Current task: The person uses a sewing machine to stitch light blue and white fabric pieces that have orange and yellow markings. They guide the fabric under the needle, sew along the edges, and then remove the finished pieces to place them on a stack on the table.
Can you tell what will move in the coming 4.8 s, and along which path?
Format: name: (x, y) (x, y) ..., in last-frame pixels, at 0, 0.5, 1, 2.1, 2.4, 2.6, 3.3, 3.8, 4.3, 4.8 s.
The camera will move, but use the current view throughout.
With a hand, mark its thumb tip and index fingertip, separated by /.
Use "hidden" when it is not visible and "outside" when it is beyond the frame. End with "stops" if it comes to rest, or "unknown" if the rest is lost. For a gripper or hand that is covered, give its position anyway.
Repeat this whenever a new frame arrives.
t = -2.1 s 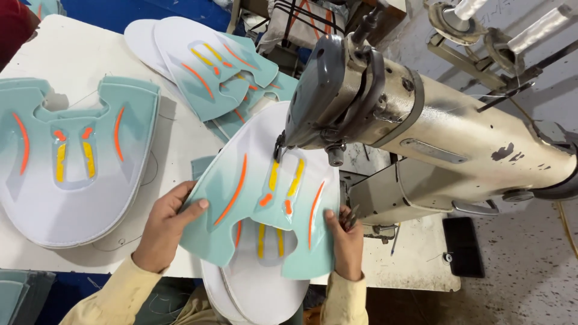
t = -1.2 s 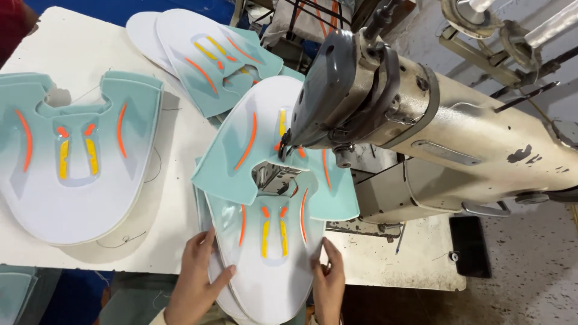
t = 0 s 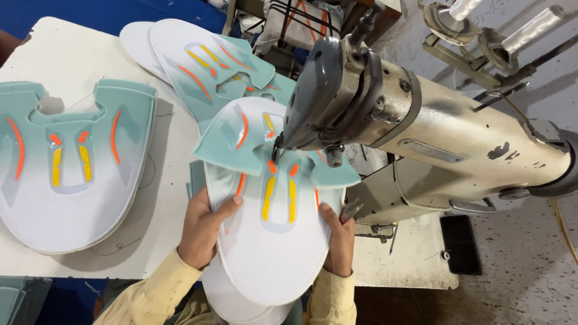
light blue and white fabric shoe upper: (264, 135) (264, 135) (264, 106) (204, 65) stops
light blue and white fabric shoe upper: (275, 208) (280, 190) (280, 190) (278, 172) (278, 163) (281, 160) (293, 170) (292, 175) (279, 184) (271, 157)
small metal thread snips: (350, 211) hidden hidden (346, 168) (347, 161) (346, 164) (326, 209) (308, 249) hidden hidden
left hand: (239, 200)/(240, 181) (174, 132)/(189, 122) (235, 103)/(242, 82) (253, 213)/(251, 188) (255, 195)/(254, 171) (248, 183)/(252, 167) (251, 197)/(256, 192) (261, 233)/(265, 211) (206, 202)/(208, 186) (207, 167)/(211, 155)
right hand: (326, 206)/(325, 194) (378, 160)/(370, 160) (289, 137)/(288, 119) (323, 165)/(325, 152) (325, 161)/(327, 153) (325, 165)/(330, 155) (328, 224)/(325, 213) (297, 237)/(303, 215) (333, 210)/(338, 203) (346, 186)/(339, 181)

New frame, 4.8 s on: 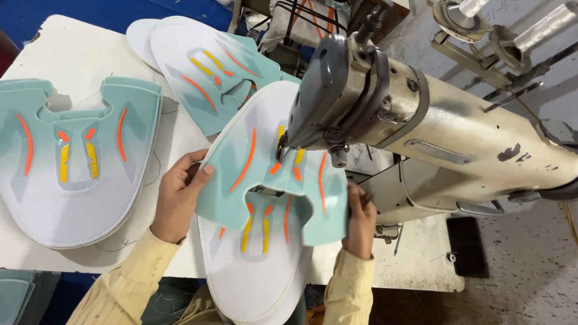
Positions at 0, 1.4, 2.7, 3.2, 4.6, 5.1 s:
light blue and white fabric shoe upper: (275, 158) (271, 140) (264, 110) (277, 86) (232, 70) (232, 70)
light blue and white fabric shoe upper: (255, 244) (275, 230) (286, 188) (286, 188) (284, 168) (288, 158)
small metal thread snips: hidden (347, 241) hidden hidden (355, 168) (343, 175)
left hand: (211, 167)/(215, 155) (240, 223)/(245, 209) (240, 105)/(244, 90) (243, 93)/(250, 62) (261, 201)/(260, 179) (250, 172)/(255, 155)
right hand: (351, 188)/(344, 183) (317, 238)/(322, 220) (315, 145)/(316, 132) (309, 125)/(309, 112) (327, 164)/(330, 153) (332, 170)/(337, 167)

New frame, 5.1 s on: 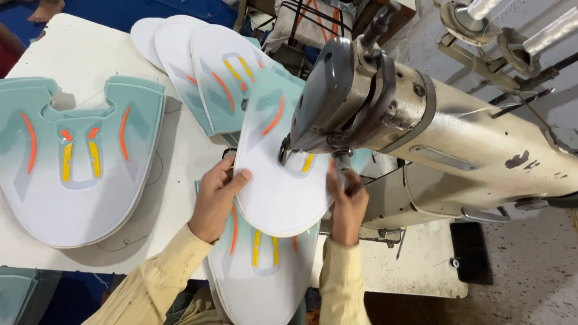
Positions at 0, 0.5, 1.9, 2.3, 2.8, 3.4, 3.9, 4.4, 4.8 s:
light blue and white fabric shoe upper: (289, 162) (298, 172) (280, 172) (270, 149) (270, 149) (270, 149) (270, 149) (270, 149) (280, 110)
light blue and white fabric shoe upper: (264, 255) (264, 255) (264, 255) (264, 255) (264, 259) (278, 244) (282, 208) (288, 193) (288, 193)
small metal thread snips: (345, 179) (349, 254) (362, 196) (359, 211) (354, 231) (349, 258) (352, 221) hidden hidden
left hand: (251, 176)/(256, 159) (254, 198)/(257, 190) (220, 173)/(219, 154) (174, 214)/(179, 200) (222, 271)/(202, 236) (238, 235)/(238, 204) (244, 201)/(243, 177) (180, 117)/(189, 105) (249, 107)/(256, 80)
right hand: (334, 174)/(339, 170) (328, 239)/(324, 226) (341, 189)/(337, 188) (325, 250)/(323, 238) (305, 260)/(310, 253) (324, 249)/(326, 232) (327, 214)/(328, 202) (378, 154)/(374, 158) (327, 143)/(326, 126)

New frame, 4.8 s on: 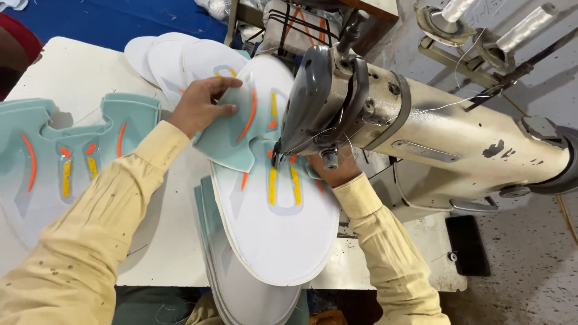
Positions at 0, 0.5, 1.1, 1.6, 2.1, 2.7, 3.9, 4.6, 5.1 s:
light blue and white fabric shoe upper: (262, 113) (205, 72) stops
light blue and white fabric shoe upper: (280, 194) (276, 192) (275, 175) (276, 165) (285, 172) (281, 181) (253, 143) stops
light blue and white fabric shoe upper: (242, 289) (242, 289) (242, 289) (242, 289) (242, 289) (242, 289) (242, 289) (257, 254) (267, 242)
small metal thread snips: hidden hidden (341, 170) (341, 184) (336, 249) (286, 259) hidden (318, 264) (342, 250)
left hand: (235, 115)/(241, 89) (211, 159)/(192, 137) (242, 208)/(244, 187) (230, 177)/(236, 164) (252, 205)/(256, 199) (259, 246)/(257, 223) (169, 174)/(180, 164) (217, 265)/(194, 236) (231, 229)/(238, 214)
right hand: (313, 144)/(311, 128) (323, 174)/(342, 153) (318, 168)/(316, 159) (320, 177)/(320, 174) (310, 238)/(304, 235) (284, 253)/(292, 228) (340, 215)/(331, 223) (300, 263)/(296, 250) (321, 242)/(321, 230)

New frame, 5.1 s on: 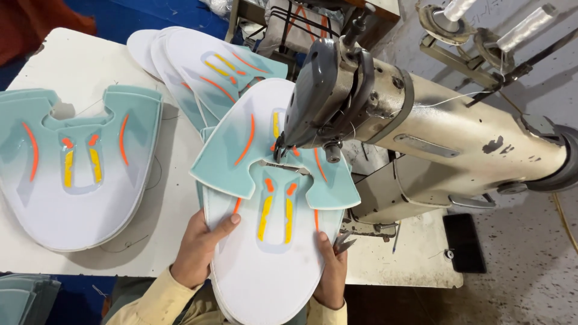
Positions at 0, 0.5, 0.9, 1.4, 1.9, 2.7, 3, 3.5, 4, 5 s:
light blue and white fabric shoe upper: (268, 137) (268, 137) (268, 137) (263, 121) (270, 97) (263, 88) (198, 52) stops
light blue and white fabric shoe upper: (273, 227) (276, 198) (281, 184) (283, 185) (283, 185) (283, 185) (284, 182) (280, 173) (280, 157) (289, 158)
small metal thread snips: (342, 243) (342, 212) (348, 192) hidden hidden hidden hidden (346, 176) (345, 161) (343, 213)
left hand: (236, 217)/(242, 203) (242, 193)/(245, 180) (246, 177)/(247, 167) (235, 121)/(232, 110) (241, 107)/(243, 80) (231, 93)/(226, 66) (232, 185)/(219, 159) (250, 208)/(251, 186) (251, 180)/(254, 164) (245, 181)/(252, 176)
right hand: (322, 234)/(322, 223) (322, 206)/(319, 197) (333, 188)/(327, 188) (314, 146)/(311, 133) (312, 140)/(310, 127) (309, 132)/(307, 118) (332, 170)/(342, 154) (322, 171)/(323, 164) (323, 160)/(324, 153) (327, 207)/(332, 187)

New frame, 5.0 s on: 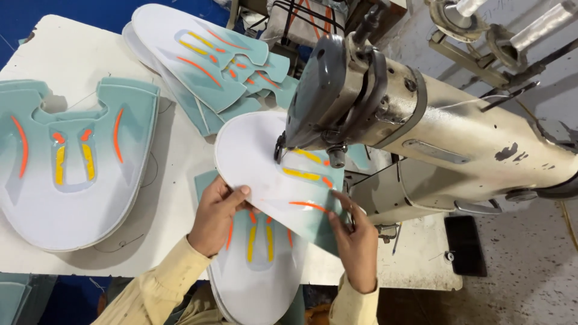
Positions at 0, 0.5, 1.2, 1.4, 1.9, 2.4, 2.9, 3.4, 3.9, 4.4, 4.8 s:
light blue and white fabric shoe upper: (296, 172) (282, 188) (275, 165) (271, 154) (269, 151) (269, 151) (269, 151) (269, 151) (269, 151) (272, 79) (216, 41)
light blue and white fabric shoe upper: (259, 248) (259, 248) (259, 248) (259, 248) (257, 253) (269, 249) (278, 225) (284, 199) (283, 187) stops
small metal thread snips: (348, 221) (321, 273) (355, 194) (341, 215) (313, 261) (336, 251) (348, 234) (356, 207) (353, 206) (350, 205) (348, 204)
left hand: (247, 186)/(255, 181) (227, 219)/(227, 202) (221, 162)/(221, 140) (213, 162)/(215, 145) (221, 270)/(197, 233) (220, 238)/(230, 216) (242, 217)/(247, 200) (253, 192)/(256, 182) (210, 90)/(213, 89) (248, 81)/(250, 52) (269, 201)/(276, 182)
right hand: (332, 215)/(337, 193) (309, 260)/(307, 254) (330, 185)/(333, 183) (351, 196)/(342, 190) (302, 260)/(312, 246) (312, 250)/(310, 230) (323, 230)/(324, 217) (329, 203)/(330, 191) (353, 140)/(356, 136) (325, 129)/(333, 112) (328, 198)/(349, 183)

